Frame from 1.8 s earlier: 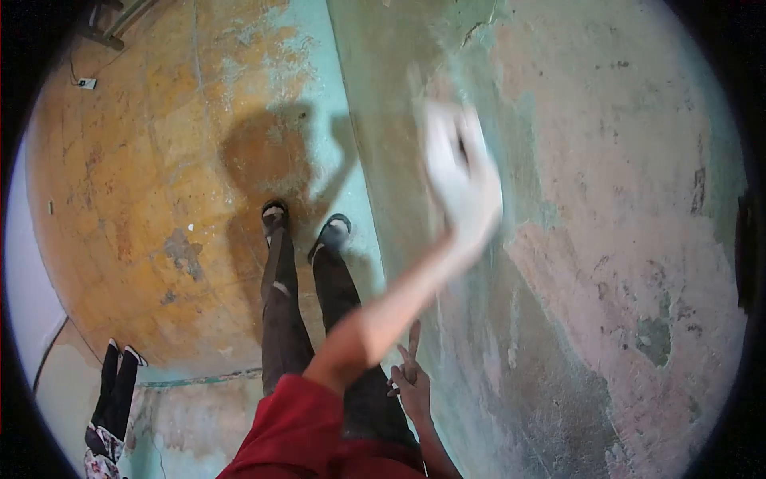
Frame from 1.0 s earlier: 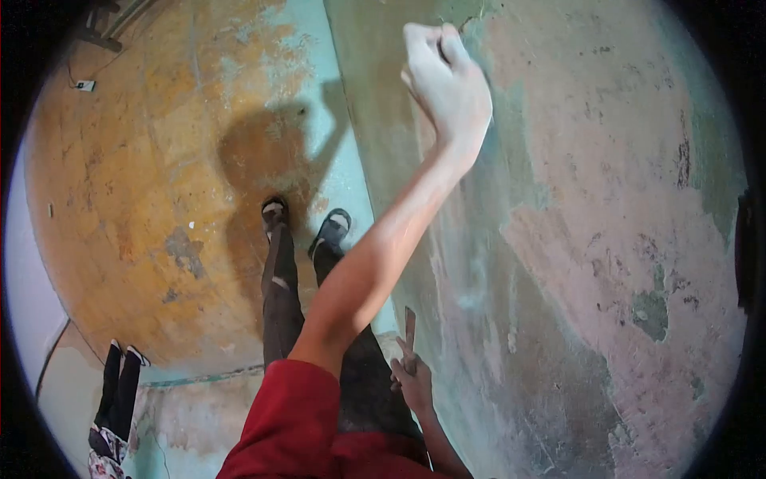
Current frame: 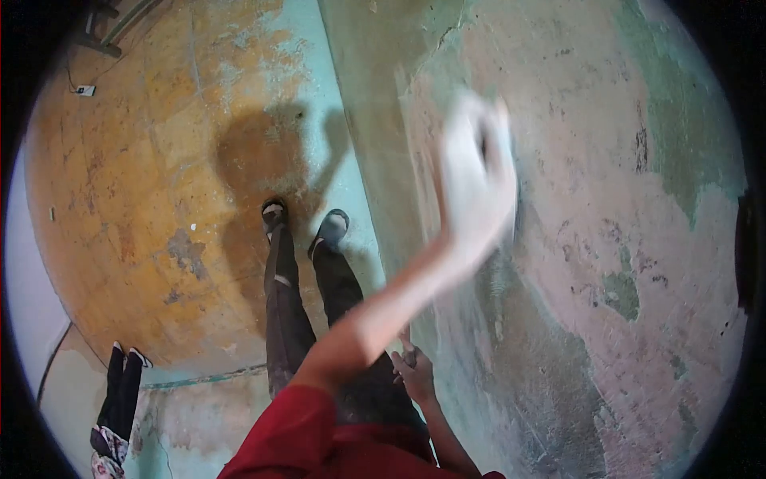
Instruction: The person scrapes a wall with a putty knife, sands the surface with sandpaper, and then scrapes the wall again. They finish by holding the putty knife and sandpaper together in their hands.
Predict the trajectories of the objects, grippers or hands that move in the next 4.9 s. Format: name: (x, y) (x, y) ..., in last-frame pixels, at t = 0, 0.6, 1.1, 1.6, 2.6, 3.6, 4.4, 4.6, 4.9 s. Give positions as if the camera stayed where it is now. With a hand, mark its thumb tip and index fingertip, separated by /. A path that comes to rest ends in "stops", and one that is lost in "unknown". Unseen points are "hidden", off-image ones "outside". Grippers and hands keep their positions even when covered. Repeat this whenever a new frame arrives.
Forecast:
metal putty knife: (407, 348) (409, 355) (405, 346) (405, 343) (389, 344) (395, 332) (478, 288) (480, 279) (485, 270)
folded dark sandpaper: (483, 146) (483, 168) (476, 124) (469, 96) (462, 135) (275, 136) (443, 275) (461, 285) (465, 280)
left hand: (509, 121)/(501, 140) (500, 133)/(499, 156) (500, 105)/(499, 123) (491, 89)/(490, 112) (465, 93)/(467, 109) (282, 126)/(281, 134) (466, 273)/(462, 212) (489, 286)/(493, 216) (491, 258)/(499, 190)
right hand: (395, 355)/(396, 354) (395, 355)/(395, 356) (392, 353)/(393, 353) (392, 351)/(392, 353) (378, 358)/(383, 342) (381, 350)/(391, 332) (455, 324)/(477, 290) (454, 311)/(475, 281) (452, 303)/(478, 272)

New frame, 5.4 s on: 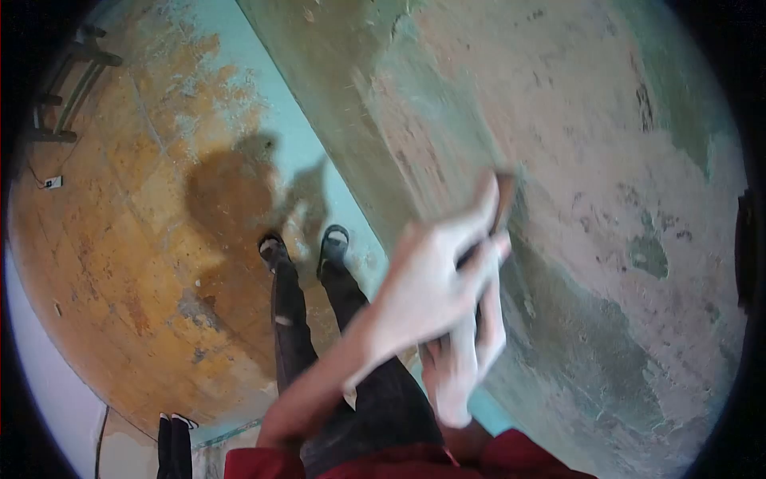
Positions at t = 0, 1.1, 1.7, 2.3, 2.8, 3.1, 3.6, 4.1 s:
metal putty knife: (493, 237) (484, 205) (476, 199) (479, 207) (466, 168) (462, 185) (463, 176) (468, 210)
folded dark sandpaper: (469, 254) (471, 191) (455, 189) (464, 205) (448, 155) (444, 165) (446, 160) (446, 207)
left hand: (504, 238)/(491, 175) (505, 206)/(485, 154) (497, 193)/(473, 149) (497, 178)/(478, 133) (483, 164)/(462, 120) (480, 180)/(460, 135) (484, 163)/(468, 139) (476, 196)/(460, 150)
right hand: (467, 290)/(488, 248) (466, 273)/(480, 223) (453, 266)/(470, 217) (462, 251)/(475, 209) (453, 238)/(460, 193) (450, 243)/(460, 201) (446, 231)/(456, 187) (436, 260)/(460, 219)

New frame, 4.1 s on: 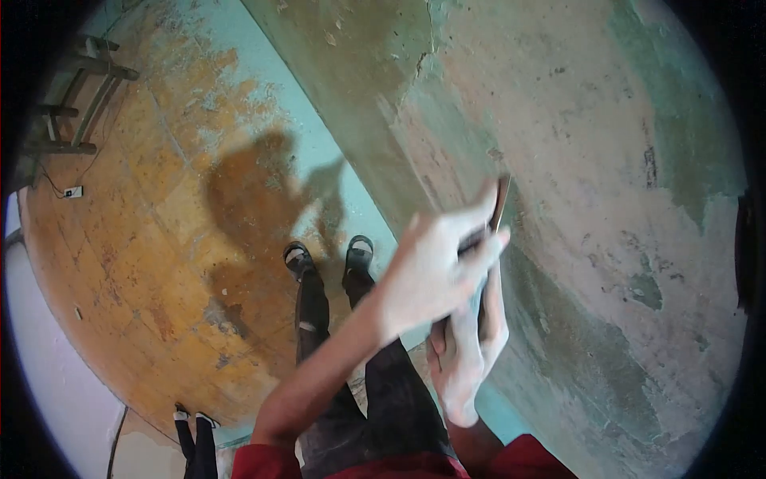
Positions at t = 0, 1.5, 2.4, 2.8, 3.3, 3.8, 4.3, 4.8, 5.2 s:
metal putty knife: (491, 245) (507, 282) (508, 287) (501, 269) (509, 288) (492, 256) (499, 265) (496, 273) (496, 259)
folded dark sandpaper: (472, 243) (495, 294) (494, 289) (490, 265) (499, 289) (479, 248) (482, 264) (482, 267) (482, 254)
left hand: (498, 235)/(485, 188) (510, 291)/(506, 233) (511, 282)/(502, 232) (512, 275)/(505, 222) (516, 282)/(508, 236) (505, 260)/(497, 215) (508, 271)/(505, 219) (507, 258)/(503, 211) (497, 249)/(493, 198)
right hand: (463, 293)/(483, 251) (489, 328)/(494, 292) (496, 321)/(501, 281) (495, 318)/(497, 276) (500, 324)/(503, 281) (487, 305)/(488, 262) (487, 305)/(487, 261) (486, 301)/(489, 258) (485, 299)/(484, 254)

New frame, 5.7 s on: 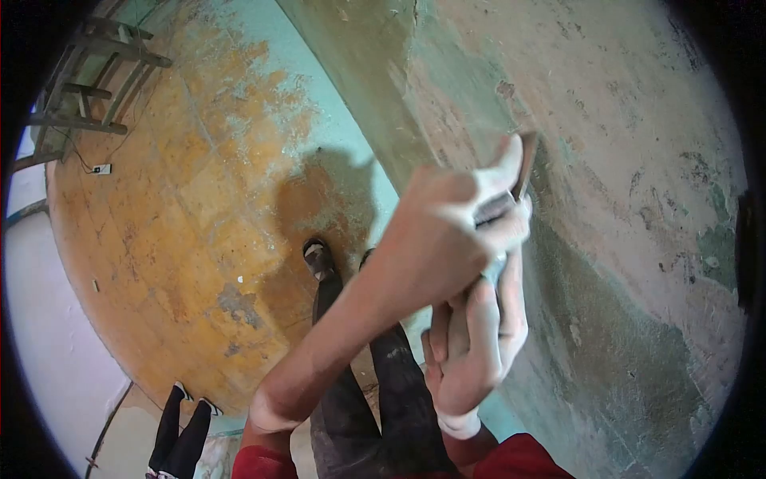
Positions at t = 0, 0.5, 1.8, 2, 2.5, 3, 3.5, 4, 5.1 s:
metal putty knife: (506, 225) (502, 182) (513, 177) (484, 123) (430, 208) (515, 298) (517, 279) (521, 251) (519, 291)
folded dark sandpaper: (493, 210) (483, 161) (502, 178) (471, 107) (419, 193) (501, 307) (504, 288) (511, 253) (507, 297)
left hand: (516, 215)/(518, 161) (517, 176)/(509, 122) (530, 163)/(508, 94) (510, 128)/(487, 68) (438, 190)/(429, 185) (525, 300)/(512, 227) (525, 280)/(525, 217) (533, 247)/(516, 183) (530, 284)/(527, 228)
right hand: (494, 277)/(501, 228) (498, 244)/(495, 193) (503, 232)/(507, 182) (469, 202)/(480, 160) (423, 239)/(429, 210) (503, 341)/(501, 301) (495, 338)/(503, 291) (513, 314)/(507, 271) (491, 339)/(504, 296)

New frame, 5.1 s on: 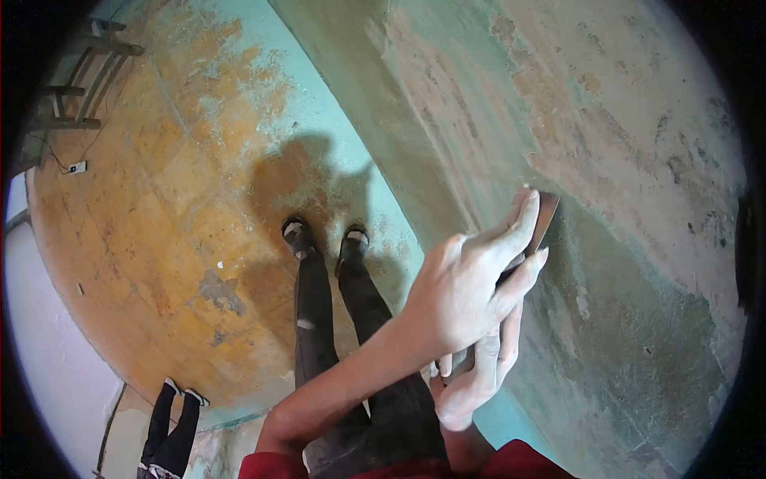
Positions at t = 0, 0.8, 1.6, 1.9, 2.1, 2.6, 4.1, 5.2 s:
metal putty knife: (523, 260) (517, 236) (523, 248) (511, 259) (513, 263) (508, 243) (507, 262) (504, 251)
folded dark sandpaper: (510, 267) (508, 239) (516, 255) (491, 273) (500, 278) (493, 259) (499, 275) hidden
left hand: (536, 252)/(530, 188) (531, 234)/(517, 179) (534, 241)/(511, 185) (521, 269)/(501, 200) (523, 274)/(509, 201) (510, 261)/(507, 191) (519, 260)/(518, 197) (506, 255)/(507, 186)
right hand: (494, 316)/(504, 267) (502, 305)/(498, 256) (508, 303)/(506, 261) (502, 307)/(499, 264) (504, 309)/(494, 272) (474, 317)/(476, 276) (480, 323)/(476, 287) (445, 327)/(464, 285)

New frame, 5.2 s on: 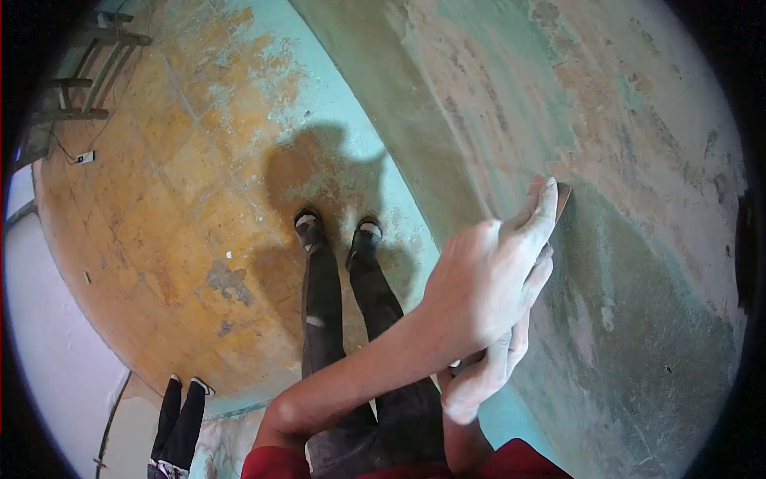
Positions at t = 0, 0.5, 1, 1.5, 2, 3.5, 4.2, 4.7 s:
metal putty knife: (531, 254) (527, 247) (535, 256) (529, 260) (521, 233) (537, 240) (552, 248) (560, 254)
left hand: (534, 259)/(538, 183) (525, 246)/(537, 182) (544, 251)/(544, 188) (541, 243)/(536, 194) (527, 211)/(522, 153) (549, 242)/(544, 162) (557, 234)/(553, 164) (556, 249)/(551, 192)
right hand: (465, 332)/(485, 288) (477, 307)/(475, 276) (521, 312)/(512, 267) (478, 317)/(505, 267) (497, 281)/(491, 247) (518, 299)/(516, 257) (534, 306)/(530, 257) (539, 307)/(538, 259)

